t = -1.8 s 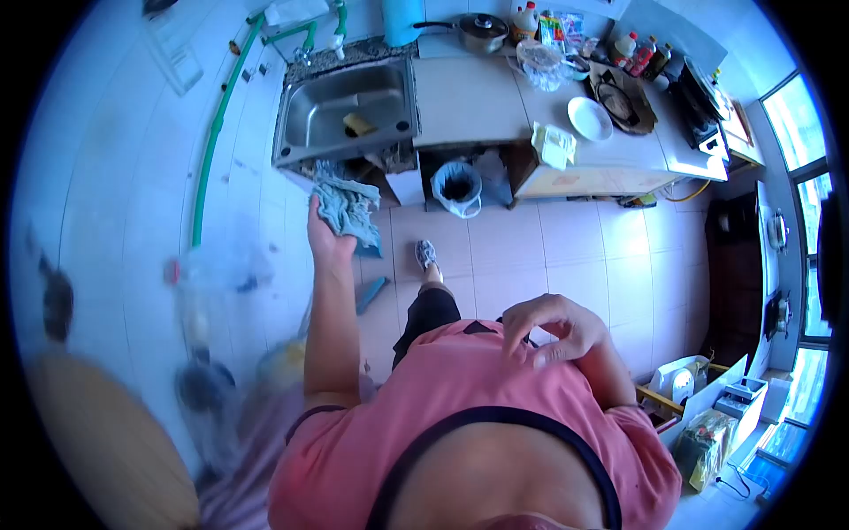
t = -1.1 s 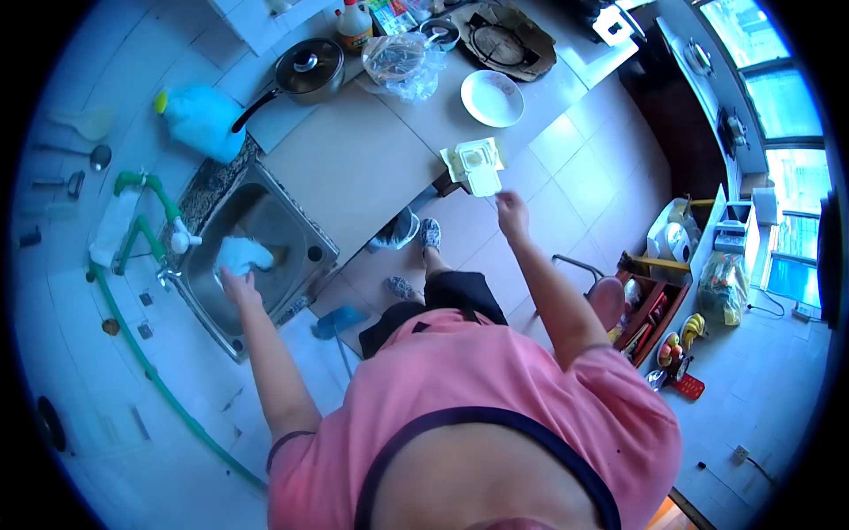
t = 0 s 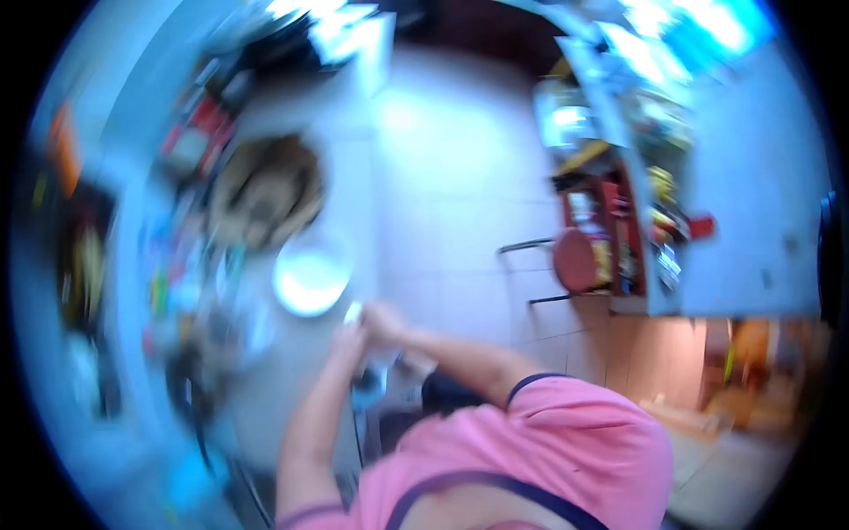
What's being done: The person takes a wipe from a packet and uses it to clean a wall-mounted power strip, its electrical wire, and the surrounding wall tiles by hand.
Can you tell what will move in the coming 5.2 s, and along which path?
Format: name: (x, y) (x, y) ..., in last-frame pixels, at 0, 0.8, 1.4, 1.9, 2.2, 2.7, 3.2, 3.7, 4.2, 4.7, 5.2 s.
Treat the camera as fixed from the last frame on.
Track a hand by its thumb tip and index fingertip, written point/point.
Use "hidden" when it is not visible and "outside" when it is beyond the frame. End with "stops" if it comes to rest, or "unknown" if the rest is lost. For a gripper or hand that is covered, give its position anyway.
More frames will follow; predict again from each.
wet wipes packet with flip lid: (353, 314) (352, 327) (350, 326) (354, 348) (355, 348) (355, 348) (355, 348) hidden hidden hidden hidden
white wet wipe: hidden hidden hidden (309, 406) (342, 453) (354, 407) (570, 209) (604, 113) (657, 91) (718, 81) (740, 72)
left hand: (361, 338)/(364, 327) (355, 347)/(357, 339) (357, 350)/(357, 340) (278, 390)/(282, 389) (323, 436)/(325, 432) (353, 405)/(349, 390) (564, 215)/(559, 212) (602, 114)/(598, 116) (660, 84)/(655, 84) (679, 54)/(679, 54) (728, 70)/(726, 61)
right hand: (362, 333)/(363, 326) (353, 336)/(355, 328) (352, 335)/(354, 328) (353, 365)/(349, 357) (382, 356)/(387, 330) (365, 395)/(351, 387) (577, 211)/(566, 210) (615, 113)/(606, 114) (662, 97)/(659, 97) (716, 79)/(718, 82) (740, 71)/(741, 74)

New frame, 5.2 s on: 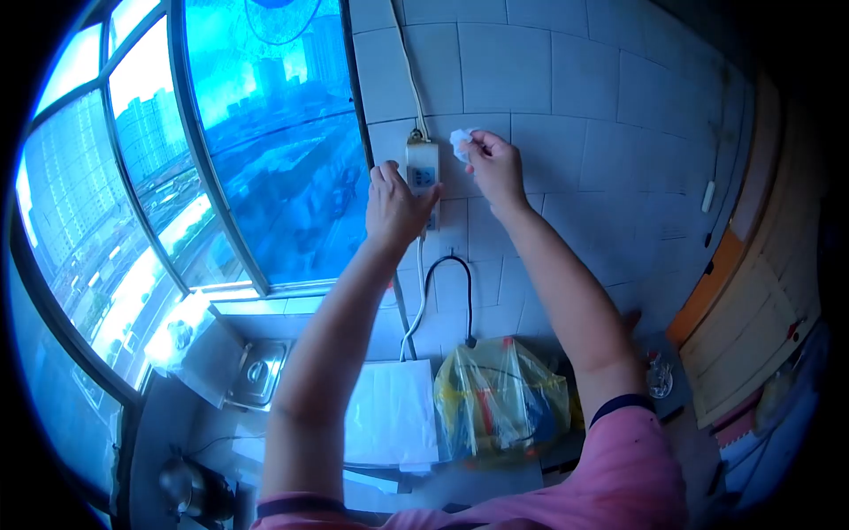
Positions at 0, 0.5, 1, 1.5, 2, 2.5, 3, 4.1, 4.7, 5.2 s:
white wet wipe: (462, 143) (435, 134) (438, 141) (438, 139) (433, 141) (434, 140) (435, 134) (444, 140) (450, 123) (445, 137)
right hand: (462, 145)/(461, 141) (435, 129)/(437, 130) (434, 142)/(438, 141) (431, 139)/(437, 140) (430, 145)/(433, 133) (428, 144)/(430, 136) (435, 137)/(436, 136) (433, 140)/(441, 137) (447, 129)/(450, 133) (443, 136)/(445, 138)

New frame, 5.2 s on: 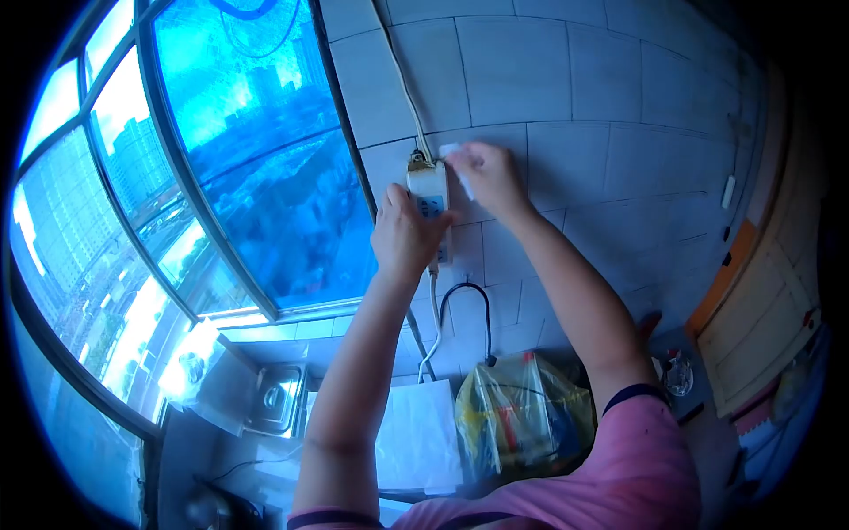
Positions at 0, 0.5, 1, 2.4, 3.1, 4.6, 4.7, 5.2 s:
white wet wipe: (454, 158) (455, 185) (441, 233) (386, 158) (404, 152) (394, 146) (404, 161) (392, 156)
left hand: (451, 218)/(408, 203) (450, 218)/(408, 205) (421, 234)/(434, 226) (394, 158)/(382, 158) (409, 157)/(396, 160) (408, 148)/(394, 154) (415, 160)/(402, 162) (401, 155)/(393, 146)
right hand: (453, 157)/(454, 158) (446, 190)/(452, 183) (444, 244)/(446, 234) (509, 161)/(501, 138) stops

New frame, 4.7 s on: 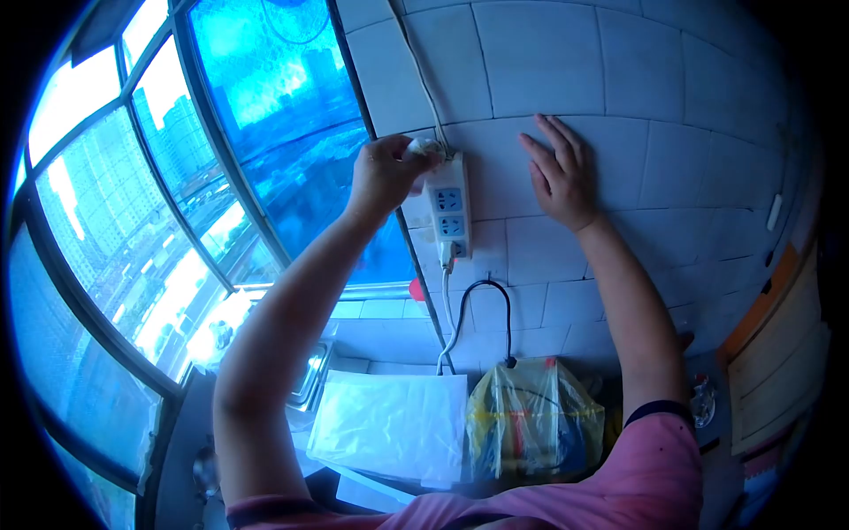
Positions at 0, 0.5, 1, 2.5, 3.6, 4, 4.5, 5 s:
white wet wipe: (421, 152) (409, 147) (416, 175) (455, 160) (406, 157) (430, 163) (399, 204) (441, 323)
left hand: (431, 151)/(420, 153) (417, 146)/(411, 136) (405, 183)/(417, 169) (429, 170)/(447, 155) (391, 162)/(406, 145) (394, 173)/(418, 160) (405, 205)/(411, 193) (422, 319)/(439, 320)

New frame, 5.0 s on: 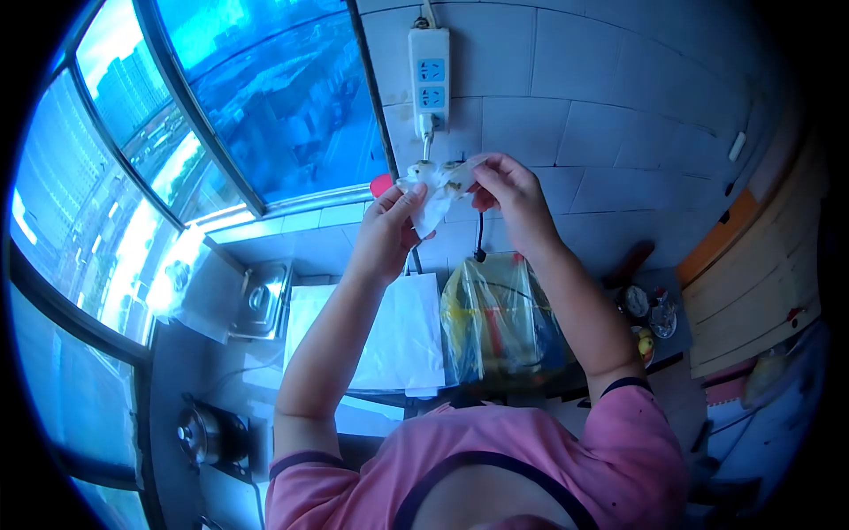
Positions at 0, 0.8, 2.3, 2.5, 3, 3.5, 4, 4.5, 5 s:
white wet wipe: (435, 188) (442, 256) (452, 271) (443, 273) (450, 269) (438, 271) (461, 269) (435, 220) (426, 37)
left hand: (417, 184)/(431, 187) (411, 234)/(418, 241) (448, 270)/(439, 259) (415, 250)/(417, 253) (426, 258)/(426, 260) (425, 278)/(430, 268) (443, 270)/(447, 271) (435, 225)/(436, 229) (448, 75)/(406, 50)
right hand: (477, 169)/(471, 173) (463, 229)/(465, 231) (458, 266)/(462, 261) (469, 272)/(474, 265) (458, 264)/(465, 255) (449, 298)/(457, 292) (465, 262)/(469, 248) (456, 236)/(455, 218) (441, 34)/(431, 27)

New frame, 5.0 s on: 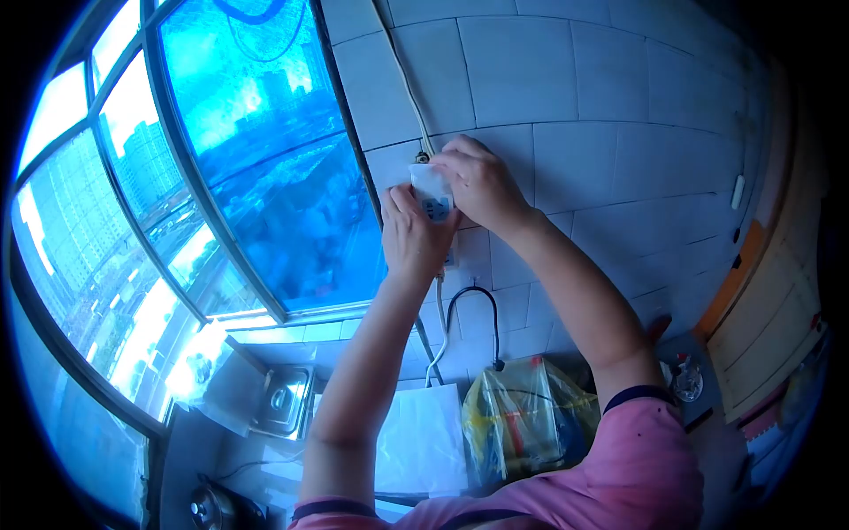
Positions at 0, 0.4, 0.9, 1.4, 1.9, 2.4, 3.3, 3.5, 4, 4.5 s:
white wet wipe: (428, 180) (437, 180) (439, 177) (442, 168) (445, 157) (449, 170) (445, 168) (455, 175) (465, 162) (461, 165)
right hand: (442, 175)/(432, 169) (471, 161)/(460, 157) (460, 168)/(446, 164) (456, 164)/(450, 161) (458, 162)/(450, 158) (456, 173)/(453, 175) (457, 163)/(454, 165) (467, 185)/(466, 185) (462, 169)/(468, 160) (463, 177)/(461, 170)

